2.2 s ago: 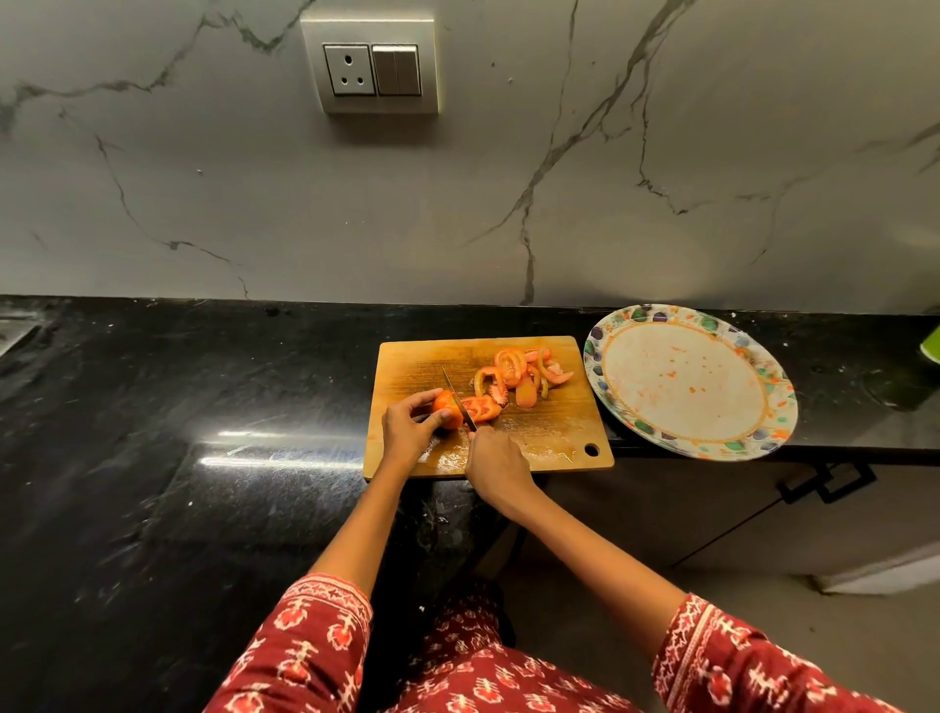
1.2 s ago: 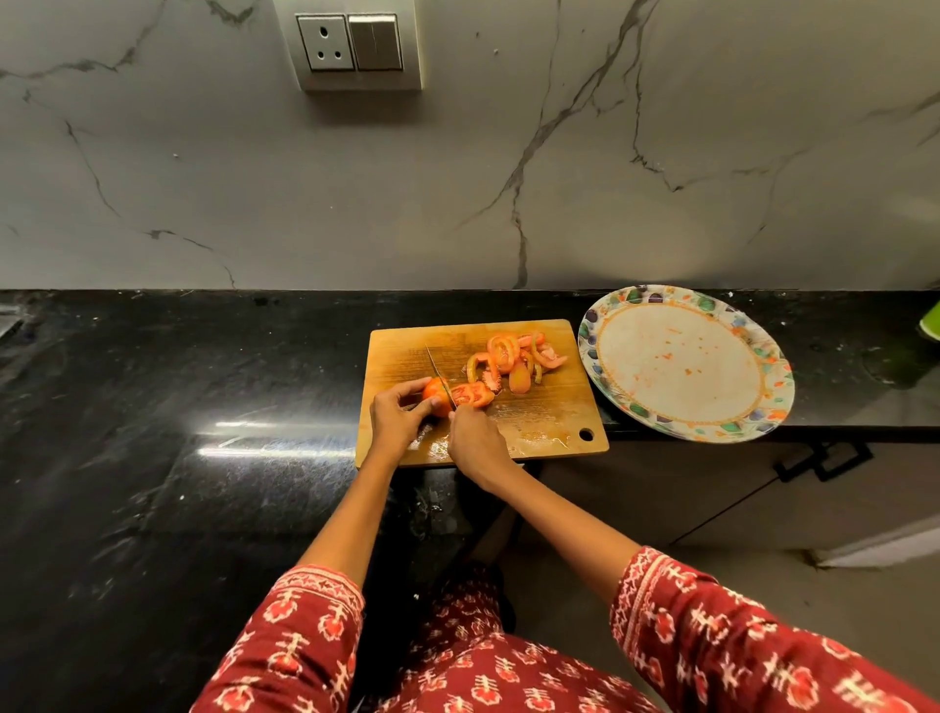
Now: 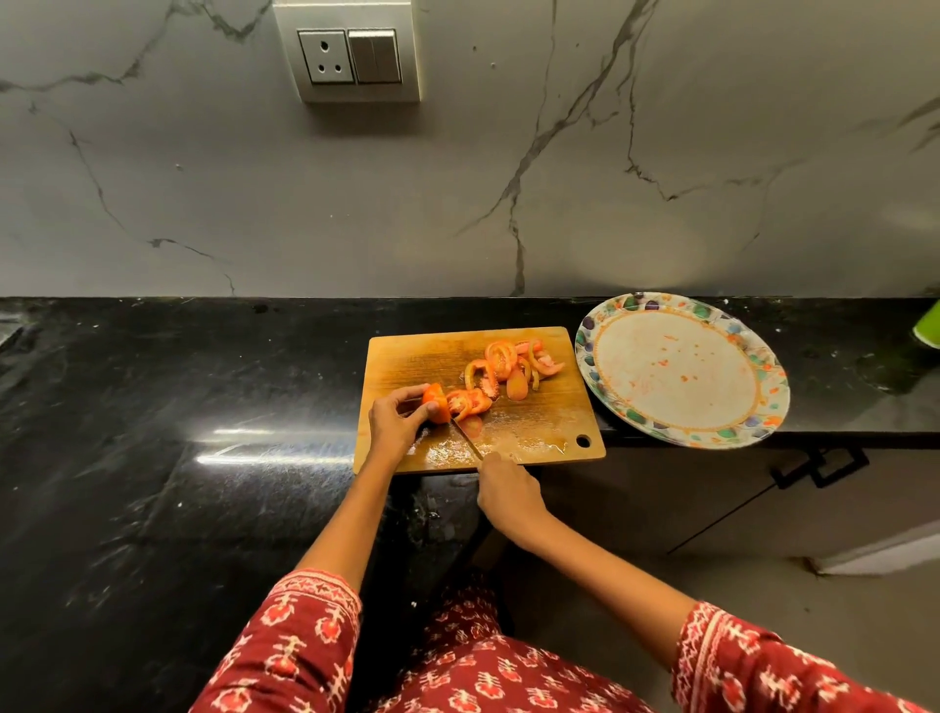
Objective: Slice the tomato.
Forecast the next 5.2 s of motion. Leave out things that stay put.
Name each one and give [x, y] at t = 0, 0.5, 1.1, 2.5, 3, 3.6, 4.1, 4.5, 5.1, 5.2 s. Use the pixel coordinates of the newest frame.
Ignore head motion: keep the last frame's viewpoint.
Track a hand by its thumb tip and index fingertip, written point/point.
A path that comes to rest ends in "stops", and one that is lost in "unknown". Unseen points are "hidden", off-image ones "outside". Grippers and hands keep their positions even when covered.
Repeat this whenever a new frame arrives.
small red-handled knife: [472, 445] [456, 412] [446, 401] [476, 439] [457, 415] [452, 406] [448, 411] stops
right hand: [490, 471]/[488, 471] [466, 438]/[470, 433] [452, 420]/[454, 428] [485, 458]/[488, 476] [463, 434]/[470, 435] [461, 429]/[461, 428] [454, 434]/[458, 436] [455, 436]/[460, 435] [450, 431]/[451, 437] [450, 432]/[451, 437]

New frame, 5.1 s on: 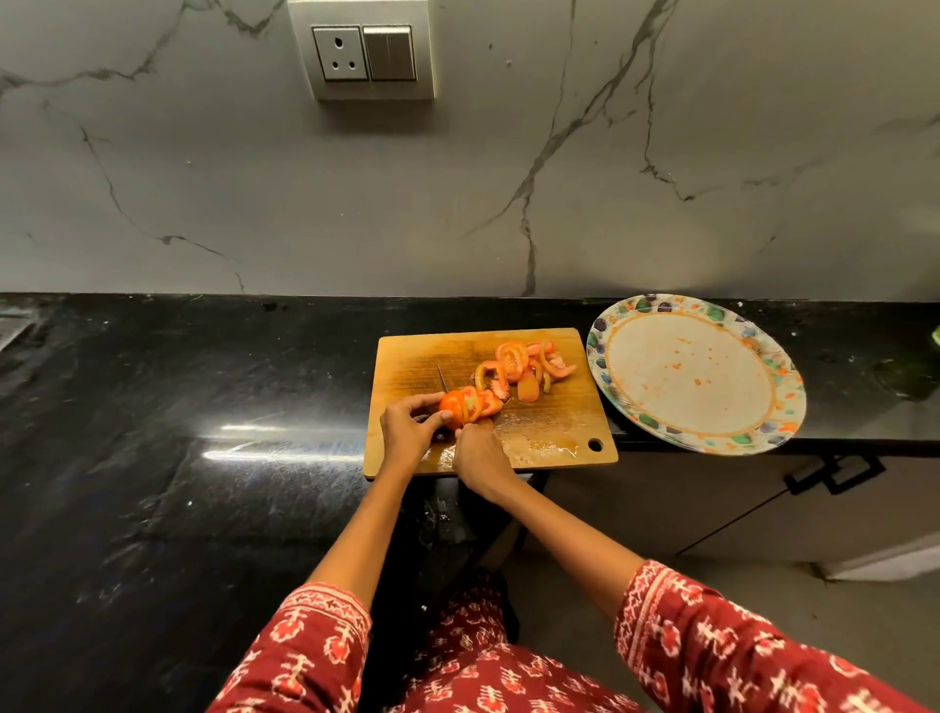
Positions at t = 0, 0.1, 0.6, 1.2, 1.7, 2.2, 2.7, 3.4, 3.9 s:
small red-handled knife: [455, 416] [455, 416] [478, 446] [467, 418] [459, 409] stops
right hand: [461, 433]/[462, 439] [461, 434]/[461, 439] [493, 471]/[494, 478] [474, 435]/[482, 435] [466, 429]/[467, 433] [456, 426]/[458, 426] [463, 436]/[466, 439] stops

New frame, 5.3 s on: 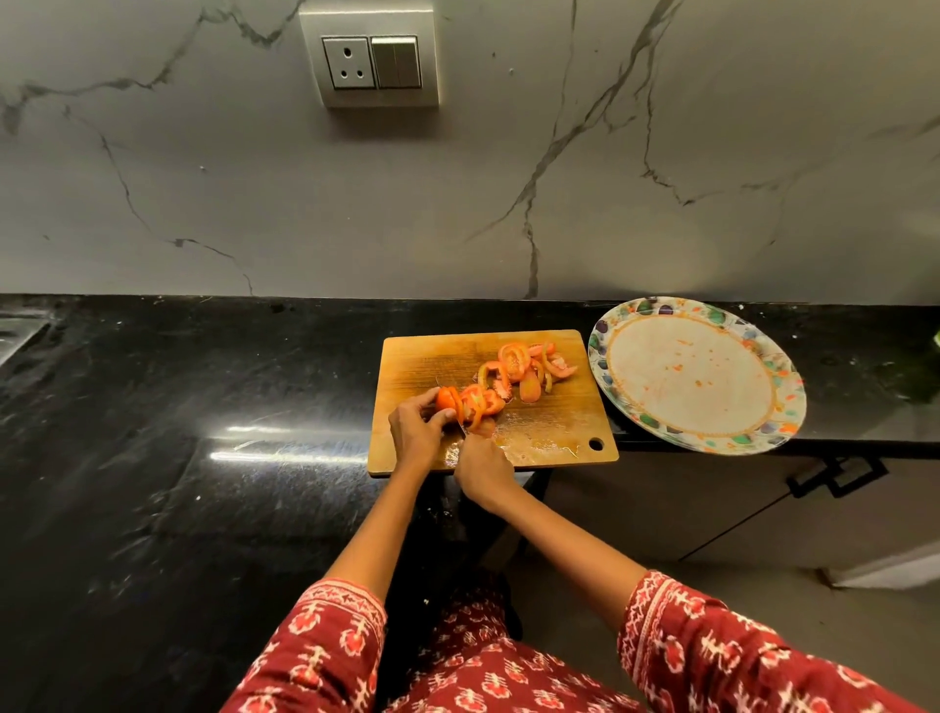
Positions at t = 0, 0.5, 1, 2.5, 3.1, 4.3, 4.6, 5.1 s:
small red-handled knife: [463, 428] [470, 452] [465, 432] [475, 437] [495, 405] [507, 396] [501, 403] [483, 411]
tomato: [448, 401] [440, 399] [442, 403] [443, 412] [469, 406] [454, 431] stops
left hand: [450, 413]/[437, 389] [439, 403]/[429, 385] [441, 414]/[433, 385] [454, 431]/[436, 395] [472, 432]/[459, 383] [453, 450]/[449, 413] [465, 454]/[456, 420] [466, 458]/[456, 418]
right hand: [469, 457]/[466, 454] [486, 480]/[483, 479] [476, 456]/[474, 464] [488, 455]/[491, 458] [500, 419]/[496, 438] [510, 413]/[504, 437] [496, 413]/[498, 446] [490, 408]/[471, 440]

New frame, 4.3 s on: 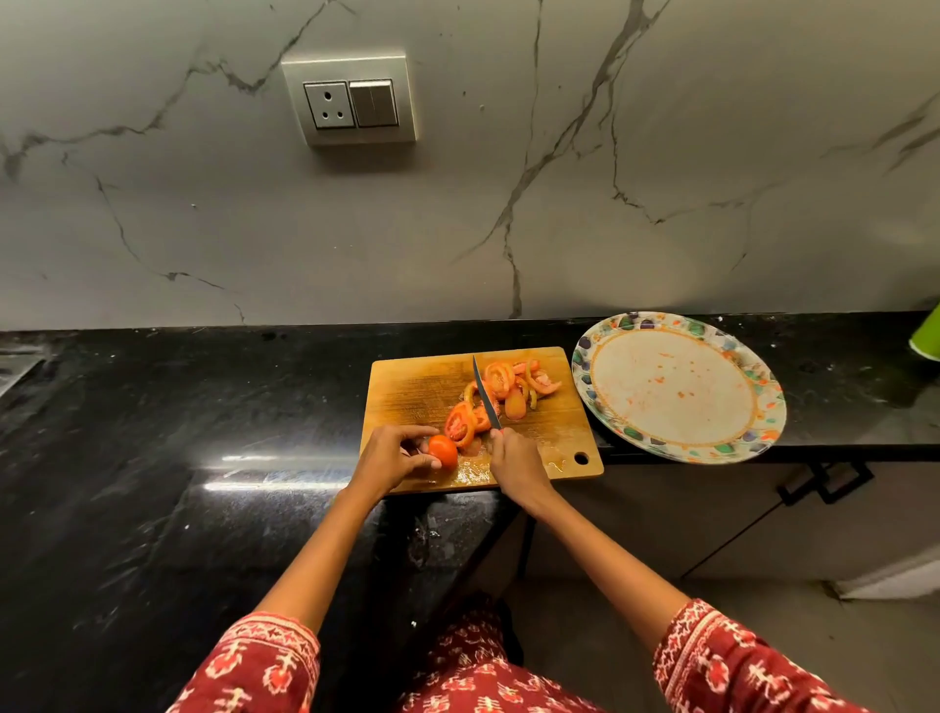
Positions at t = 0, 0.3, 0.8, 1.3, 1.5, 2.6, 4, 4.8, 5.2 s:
small red-handled knife: [491, 413] [484, 419] [467, 429] [453, 423] [455, 423] [459, 453] [462, 467] [468, 457] [465, 454]
right hand: [494, 430]/[489, 453] [479, 430]/[482, 463] [473, 425]/[457, 458] [459, 413]/[451, 456] [459, 413]/[457, 457] [472, 475]/[473, 475] [479, 489]/[475, 487] [481, 480]/[481, 484] [474, 479]/[475, 479]

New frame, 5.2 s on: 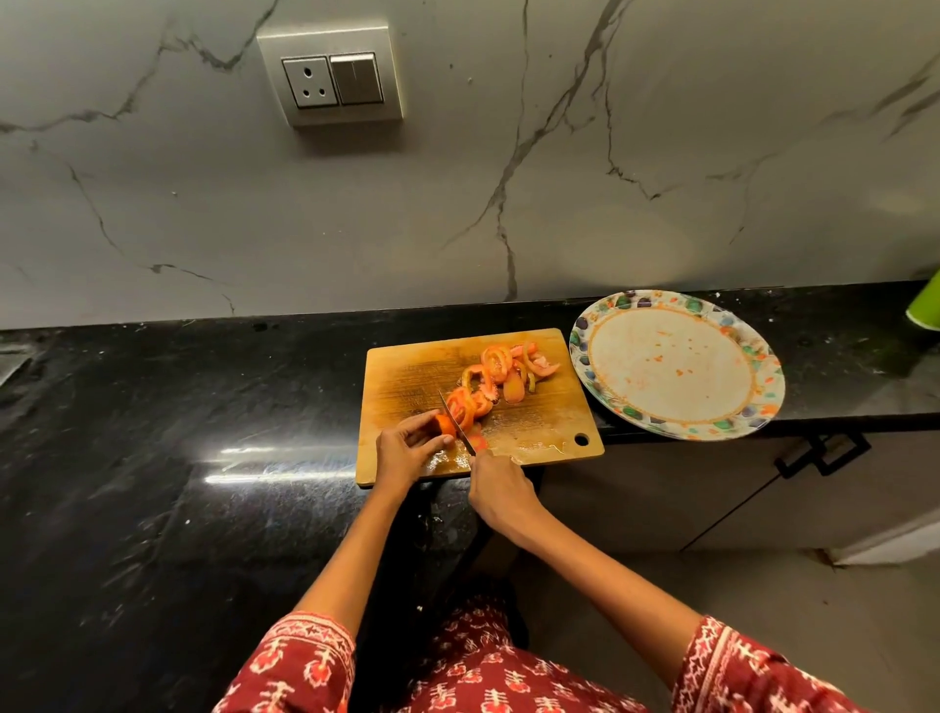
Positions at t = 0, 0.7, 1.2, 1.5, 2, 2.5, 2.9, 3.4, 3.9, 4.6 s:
small red-handled knife: [464, 440] [459, 429] [457, 430] [464, 450] [471, 461] [464, 446] [454, 432] [451, 434] stops
tomato: [445, 423] [446, 425] [447, 425] [444, 424] [442, 424] [425, 433] [435, 425] stops
left hand: [449, 443]/[435, 414] [449, 444]/[434, 414] [451, 446]/[433, 416] [445, 443]/[429, 415] [440, 437]/[426, 412] [432, 442]/[416, 417] [438, 438]/[426, 413] stops
right hand: [474, 464]/[475, 464] [465, 448]/[468, 452] [465, 450]/[466, 452] [469, 469]/[472, 477] [486, 479]/[488, 479] [471, 463]/[473, 478] [463, 445]/[467, 459] [457, 445]/[462, 459] stops

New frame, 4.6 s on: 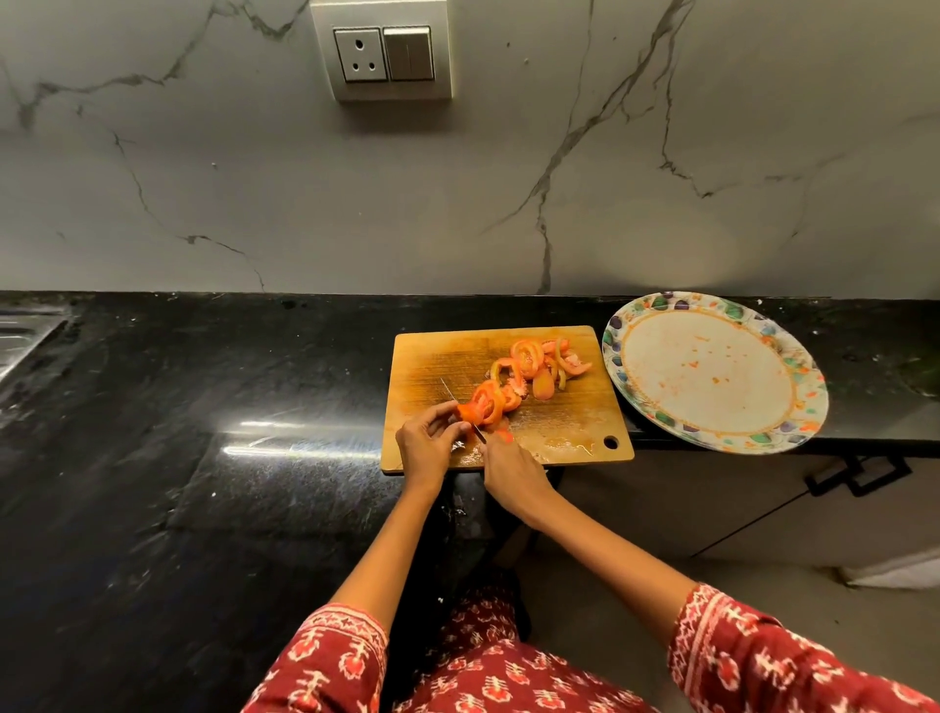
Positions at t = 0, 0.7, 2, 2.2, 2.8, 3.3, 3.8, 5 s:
small red-handled knife: [474, 428] [483, 452] [485, 429] [478, 421] [474, 415] [474, 427] [477, 446] [477, 441]
right hand: [484, 446]/[489, 451] [496, 470]/[497, 473] [491, 444]/[493, 456] [481, 431]/[484, 447] [478, 432]/[481, 446] [481, 443]/[485, 456] [482, 459]/[482, 477] [492, 465]/[491, 463]

